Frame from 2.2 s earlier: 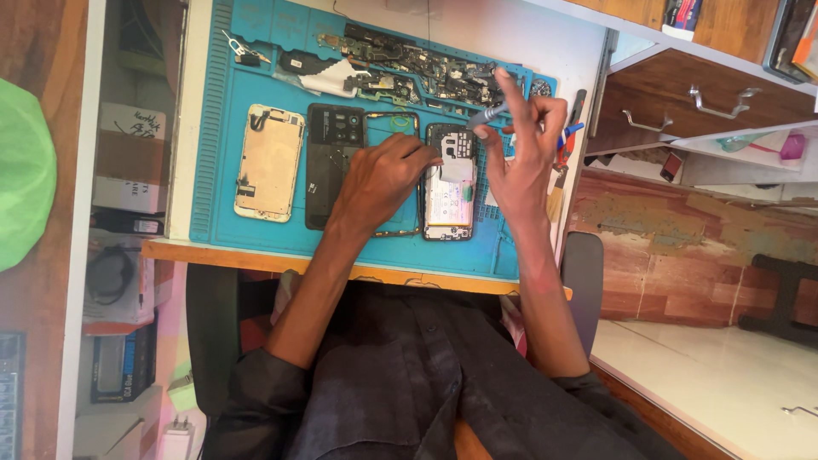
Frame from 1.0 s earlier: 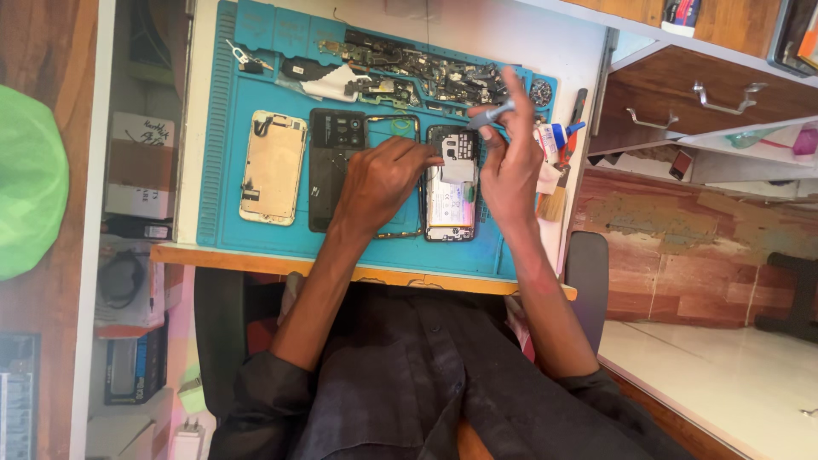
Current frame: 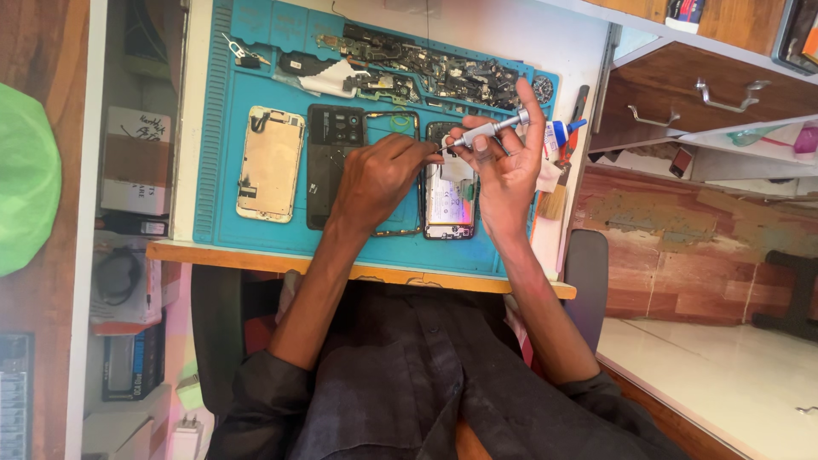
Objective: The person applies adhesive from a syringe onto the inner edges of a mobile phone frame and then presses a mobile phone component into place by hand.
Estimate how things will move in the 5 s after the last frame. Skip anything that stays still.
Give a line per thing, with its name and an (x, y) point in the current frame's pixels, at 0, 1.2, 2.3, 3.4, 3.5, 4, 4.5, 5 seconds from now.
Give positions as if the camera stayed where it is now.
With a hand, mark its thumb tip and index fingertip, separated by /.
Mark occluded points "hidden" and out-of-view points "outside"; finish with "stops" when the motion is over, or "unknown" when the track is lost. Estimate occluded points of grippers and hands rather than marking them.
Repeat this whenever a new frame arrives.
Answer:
silver precision screwdriver: (487, 130) (503, 146) (515, 204) (518, 210) (518, 210) (492, 230) stops
left hand: (434, 159)/(432, 151) (432, 162)/(431, 155) (454, 245)/(454, 235) (449, 243)/(458, 232) (451, 242)/(456, 233) (448, 243)/(458, 232) (453, 243)/(455, 233) (449, 237)/(458, 227)
right hand: (474, 138)/(524, 88) (495, 148)/(525, 103) (500, 213)/(533, 172) (495, 217)/(540, 175) (495, 218)/(540, 177) (481, 237)/(503, 209) (496, 237)/(503, 213) (496, 237)/(498, 212)

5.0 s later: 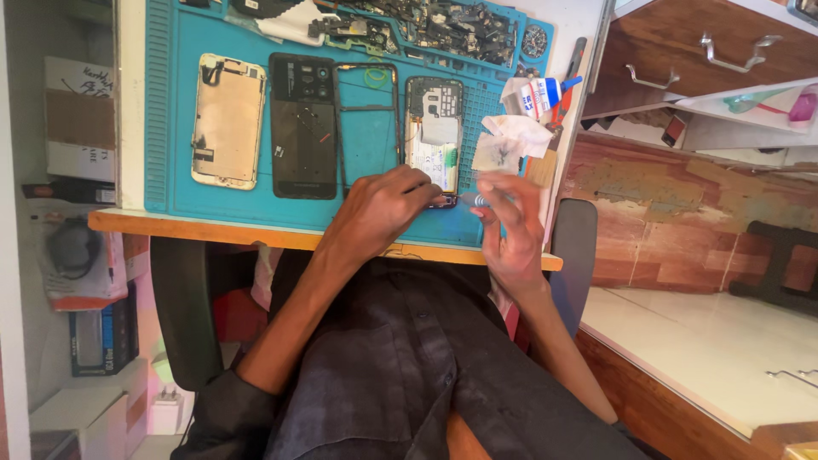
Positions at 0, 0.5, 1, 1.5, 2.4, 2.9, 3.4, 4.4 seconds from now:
silver precision screwdriver: (474, 199) (469, 200) (496, 178) (491, 174) (496, 176) (513, 190) (501, 187) (477, 208)
left hand: (427, 206)/(437, 195) (433, 194)/(433, 181) (430, 188)/(432, 178) (430, 191)/(433, 182) (431, 193)/(434, 180) (426, 202)/(435, 194) stops
right hand: (478, 206)/(480, 178) (481, 202)/(477, 181) (482, 185)/(546, 136) (477, 183)/(542, 132) (481, 182)/(549, 136) (495, 189)/(548, 148) (483, 188)/(531, 145) (477, 211)/(480, 191)

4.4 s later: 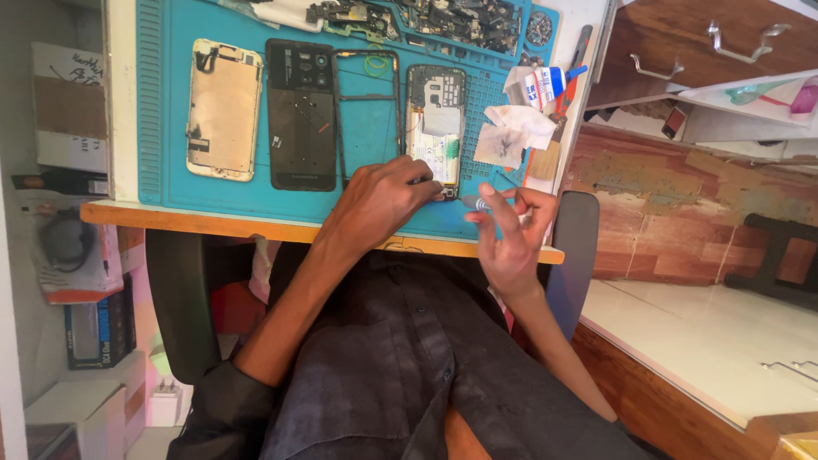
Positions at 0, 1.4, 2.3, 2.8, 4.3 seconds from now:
silver precision screwdriver: (478, 203) (486, 198) (499, 182) (455, 188) (454, 170)
left hand: (428, 201)/(435, 190) (403, 210)/(394, 206) (407, 210)/(404, 200) (404, 208)/(404, 198) (386, 208)/(399, 199)
right hand: (478, 207)/(482, 186) (484, 209)/(497, 177) (481, 189)/(543, 147) (438, 196)/(498, 144) (439, 180)/(483, 128)

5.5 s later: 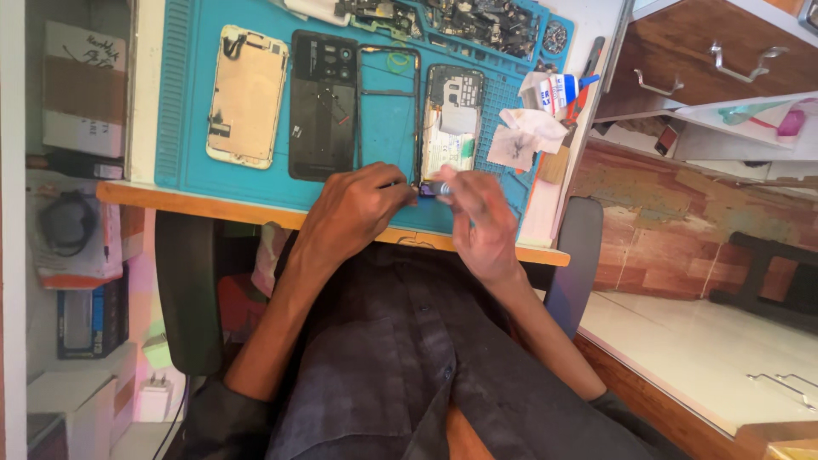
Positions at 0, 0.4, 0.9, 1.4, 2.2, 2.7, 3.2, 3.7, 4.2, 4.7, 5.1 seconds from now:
silver precision screwdriver: (437, 189) (433, 189) (430, 188) (429, 190) (455, 180) (465, 187) (464, 192) (442, 197) (435, 195) (429, 196) (425, 198)
left hand: (403, 199)/(407, 195) (411, 196)/(405, 192) (409, 197)/(406, 186) (406, 194)/(406, 185) (407, 195)/(411, 185) (419, 212)/(417, 168) (416, 205)/(414, 173) (410, 201)/(410, 174) (408, 199)/(400, 188) stops
right hand: (445, 195)/(452, 163) (453, 196)/(439, 174) (448, 190)/(437, 165) (450, 188)/(433, 161) (443, 188)/(496, 136) (458, 193)/(509, 151) (466, 202)/(494, 155) (441, 201)/(452, 169) (460, 202)/(443, 177) (442, 208)/(424, 195) (432, 205)/(427, 188)

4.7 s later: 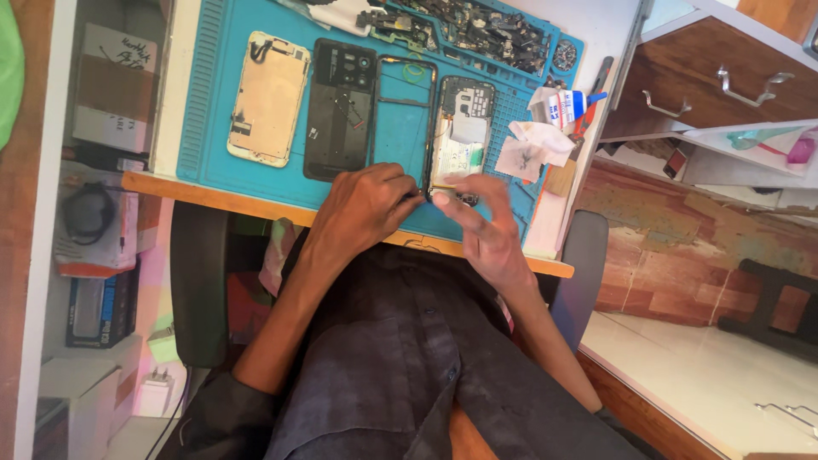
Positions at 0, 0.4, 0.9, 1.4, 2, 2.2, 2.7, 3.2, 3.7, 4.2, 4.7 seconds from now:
silver precision screwdriver: (442, 198) (439, 200) (443, 199) (437, 196) (445, 199) (436, 194) (444, 198) (507, 122) (461, 90) (444, 94) (493, 138)
left hand: (419, 201)/(406, 193) (419, 198)/(411, 188) (421, 203)/(403, 201) (422, 203)/(423, 178) (417, 200)/(427, 183) (419, 199)/(421, 186) (420, 205)/(425, 174) (428, 211)/(428, 166) (424, 207)/(429, 169) (422, 205)/(429, 167) (425, 188)/(411, 185)
right hand: (453, 211)/(438, 196) (444, 208)/(442, 189) (452, 203)/(445, 183) (457, 200)/(443, 179) (455, 199)/(449, 181) (462, 198)/(443, 185) (454, 202)/(450, 177) (491, 131)/(548, 85) (456, 98)/(476, 37) (440, 111)/(452, 46) (479, 143)/(528, 96)

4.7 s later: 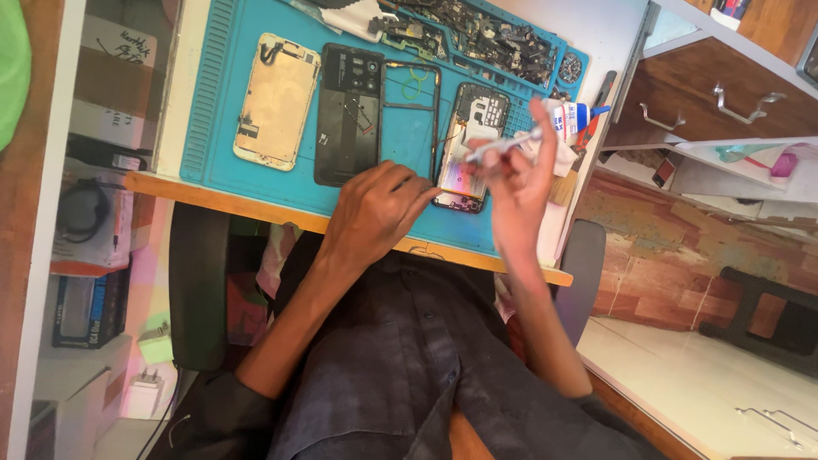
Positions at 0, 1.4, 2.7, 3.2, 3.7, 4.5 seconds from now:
silver precision screwdriver: (502, 146) (484, 176) (528, 189) (523, 191) (524, 191) (494, 212)
left hand: (435, 194)/(420, 190) (437, 203)/(429, 190) (440, 219)/(444, 198) (441, 217)/(444, 198) (444, 217)/(444, 199) (447, 217)/(444, 197)
right hand: (489, 151)/(538, 105) (478, 180)/(517, 136) (509, 196)/(556, 153) (501, 200)/(550, 154) (500, 200)/(555, 156) (486, 220)/(506, 198)

